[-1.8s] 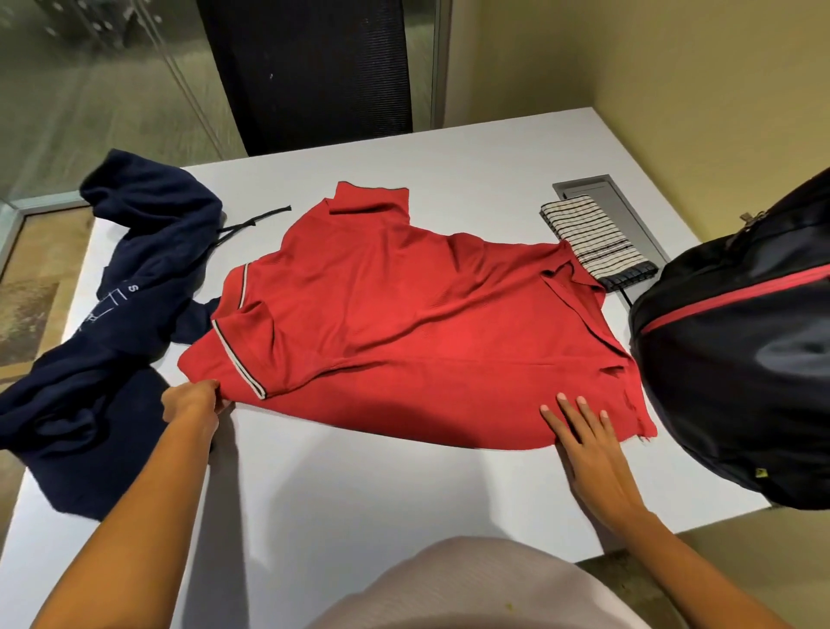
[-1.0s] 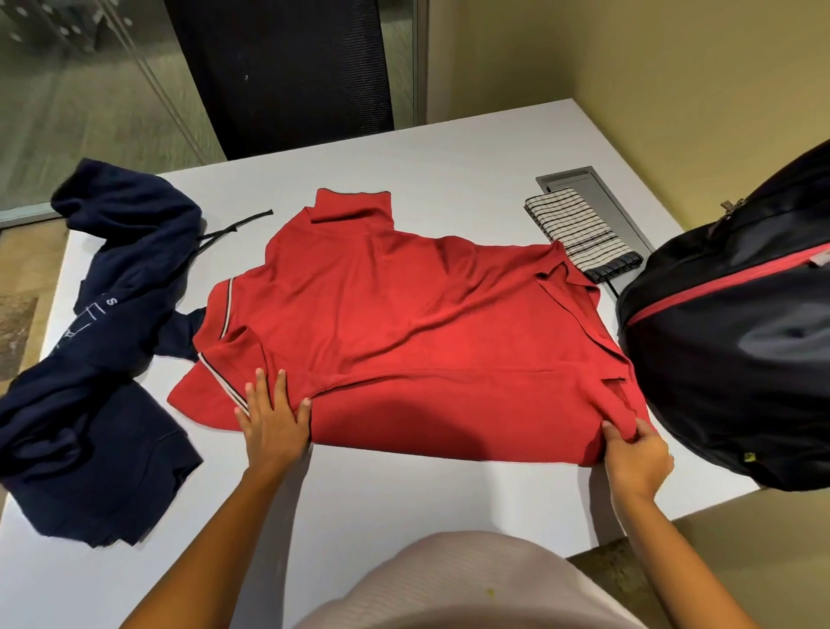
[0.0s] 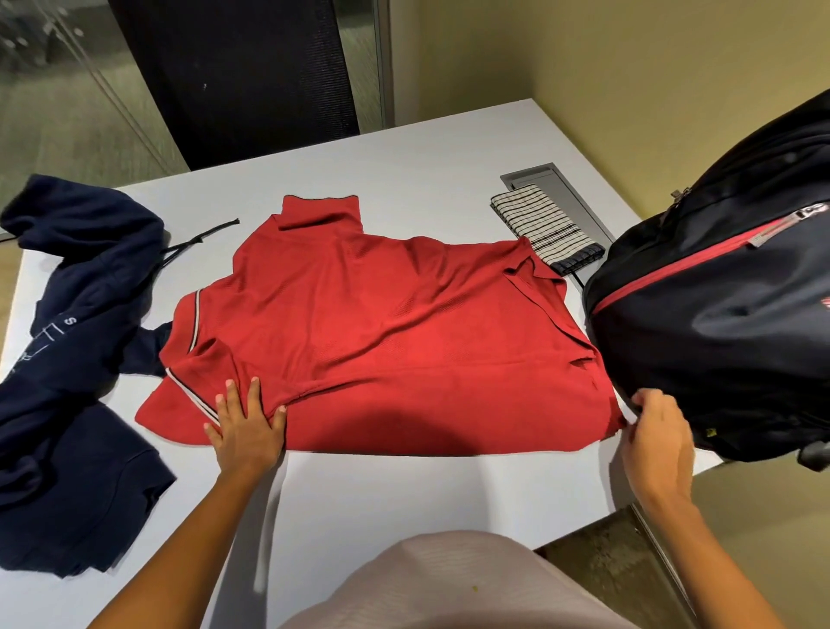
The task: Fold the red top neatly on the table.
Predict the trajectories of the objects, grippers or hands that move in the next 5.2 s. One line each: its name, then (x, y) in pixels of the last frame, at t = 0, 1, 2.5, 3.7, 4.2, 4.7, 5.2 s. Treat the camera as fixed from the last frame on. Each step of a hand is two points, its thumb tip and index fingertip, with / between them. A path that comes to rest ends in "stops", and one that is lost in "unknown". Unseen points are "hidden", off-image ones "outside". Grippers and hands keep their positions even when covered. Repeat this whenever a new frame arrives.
red polo shirt: (383, 337) (391, 350) (382, 374) (380, 373) (376, 374) (375, 367) (388, 375)
left hand: (280, 406)/(250, 381) (196, 428)/(185, 404) (204, 503)/(181, 470) (154, 465)/(133, 461) (202, 413)/(193, 396) (276, 379)/(261, 359) (260, 261)/(255, 236)
right hand: (639, 432)/(635, 411) (464, 412)/(456, 383) (463, 404)/(451, 375) (463, 404)/(451, 375) (458, 414)/(446, 384) (442, 365)/(435, 340) (454, 266)/(447, 246)

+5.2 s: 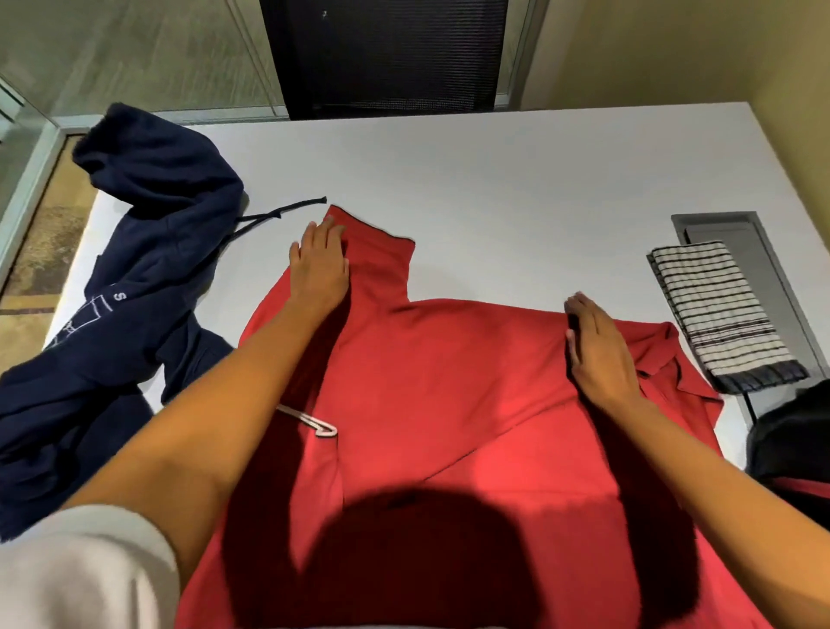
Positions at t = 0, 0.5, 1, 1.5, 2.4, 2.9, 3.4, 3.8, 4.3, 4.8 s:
red polo shirt: (454, 447) (454, 452) (439, 491) (445, 498) (437, 481) (432, 470) (428, 471) (432, 472) (427, 474) (426, 468)
left hand: (339, 264)/(339, 230) (341, 244)/(336, 233) (250, 443)/(271, 407) (254, 547)/(274, 524) (192, 391)/(184, 388) (303, 387)/(289, 346) (342, 428)/(329, 374) (315, 448)/(333, 398) (305, 454)/(311, 416) (287, 381)/(283, 347)
right hand: (576, 334)/(574, 304) (600, 333)/(590, 317) (630, 401)/(624, 390) (642, 420)/(635, 400) (573, 395)/(559, 368) (675, 331)/(664, 326) (641, 389)/(631, 354) (697, 362)/(685, 346) (670, 449)/(663, 413) (645, 374)/(652, 350)

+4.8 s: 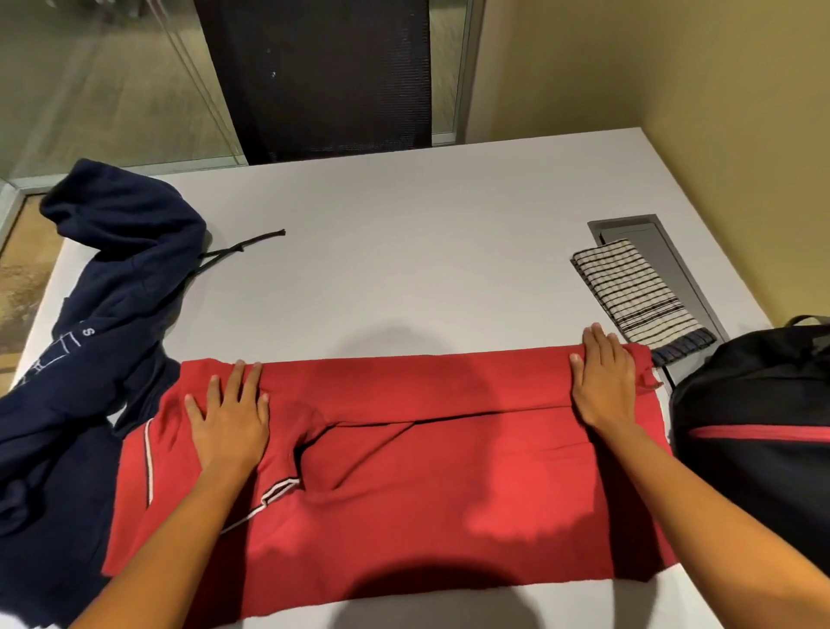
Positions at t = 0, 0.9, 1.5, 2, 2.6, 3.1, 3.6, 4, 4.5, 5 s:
red polo shirt: (396, 469) (398, 465) (394, 464) (394, 464) (409, 473) (412, 469) (417, 469) (408, 473) (394, 483) (410, 466)
left hand: (256, 398)/(251, 367) (269, 378)/(273, 352) (304, 389)/(284, 351) (327, 472)/(297, 422) (287, 521)/(317, 469) (219, 506)/(180, 491) (173, 523)/(172, 527) (242, 512)/(225, 495) (492, 413)/(497, 390) (578, 359)/(587, 335)
right hand: (576, 357)/(582, 337) (601, 344)/(611, 347) (591, 355)/(596, 333) (506, 452)/(512, 409) (490, 492)/(489, 451) (494, 511)/(492, 463) (495, 512)/(492, 464) (530, 511)/(534, 464) (620, 568)/(645, 534) (643, 550)/(713, 558)

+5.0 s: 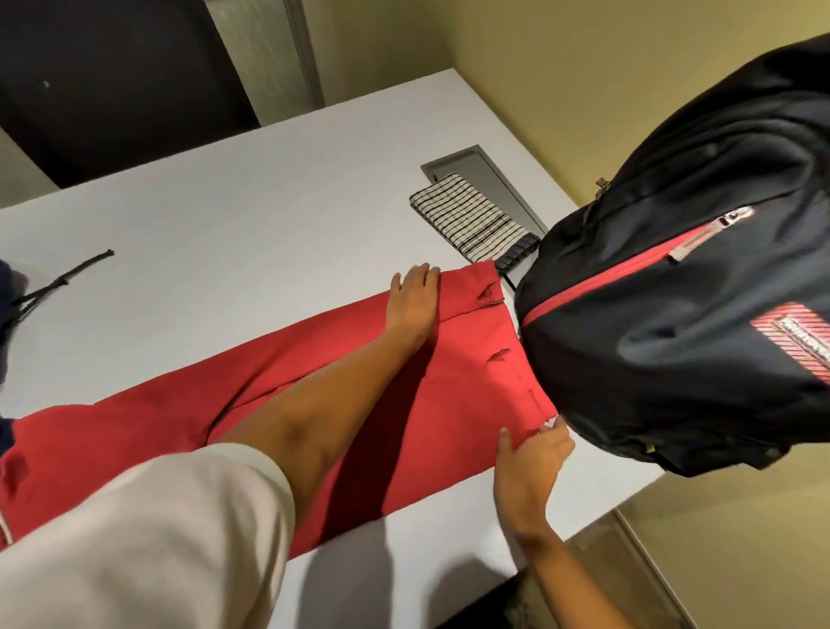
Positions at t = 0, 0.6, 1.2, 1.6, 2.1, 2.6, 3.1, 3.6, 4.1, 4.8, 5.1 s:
red polo shirt: (285, 434) (277, 441) (213, 479) (218, 466) (270, 424) (308, 363) (298, 360) (291, 360) (298, 366) (308, 366) (302, 363)
left hand: (424, 290)/(429, 267) (415, 273)/(429, 266) (252, 338)/(270, 332) (294, 347)/(299, 312) (242, 303)/(218, 276) (238, 290)/(192, 275) (185, 329)/(192, 302) (161, 354)/(165, 326) (184, 346)/(187, 340) (182, 249)/(186, 238) (171, 243)/(179, 238)
right hand: (508, 433)/(561, 418) (483, 432)/(496, 413) (372, 494)/(360, 455) (347, 442)/(361, 398) (332, 286)/(320, 249) (303, 241)/(297, 213) (363, 244)/(346, 237) (371, 269)/(355, 263) (360, 272)/(366, 275) (321, 212)/(305, 198) (317, 200)/(313, 201)

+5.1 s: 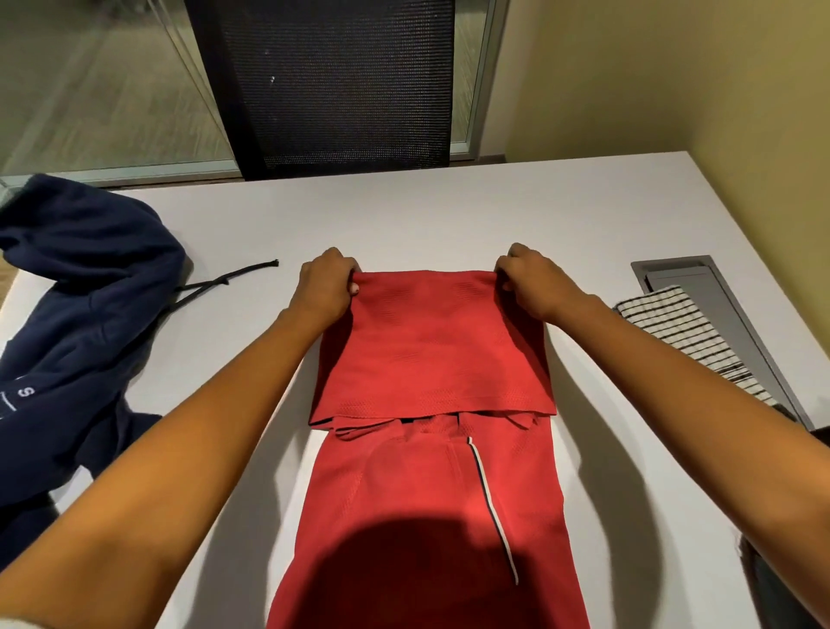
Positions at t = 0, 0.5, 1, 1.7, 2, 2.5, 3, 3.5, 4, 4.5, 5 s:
red polo shirt: (434, 457) (437, 582) (437, 592) (439, 576) (438, 563) (436, 566) (437, 568) (437, 587) (434, 589) (433, 611) (433, 610)
left hand: (345, 280)/(352, 274) (287, 435)/(316, 426) outside (305, 453)/(296, 485) (326, 440)/(297, 459) (281, 454)/(289, 487) (292, 475)/(283, 475) (280, 600)/(279, 600) outside outside outside/(418, 610)
right hand: (516, 278)/(508, 275) (612, 441)/(574, 413) outside (576, 484)/(580, 462) (553, 450)/(562, 469) (573, 452)/(569, 461) (571, 465)/(574, 461) (571, 586)/(579, 569) outside outside/(601, 618) outside/(460, 591)

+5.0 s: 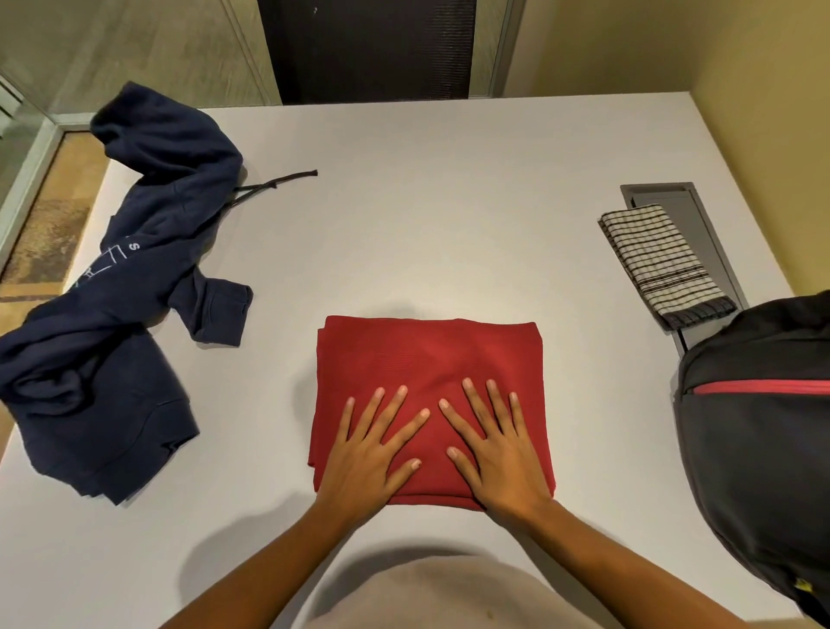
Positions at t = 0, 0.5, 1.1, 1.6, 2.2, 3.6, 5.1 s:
red polo shirt: (431, 409) (430, 407) (430, 428) (429, 430) (426, 427) (442, 445) (440, 422)
left hand: (416, 458)/(419, 409) (346, 481)/(365, 448) (344, 528)/(369, 490) (410, 389)/(397, 345) (340, 351)/(355, 321) (367, 531)/(369, 486) (392, 340)/(394, 321)
right hand: (452, 444)/(451, 397) (508, 491)/(480, 452) (501, 528)/(475, 499) (439, 395)/(439, 353) (498, 355)/(482, 321) (533, 520)/(514, 486) (420, 402)/(404, 372)

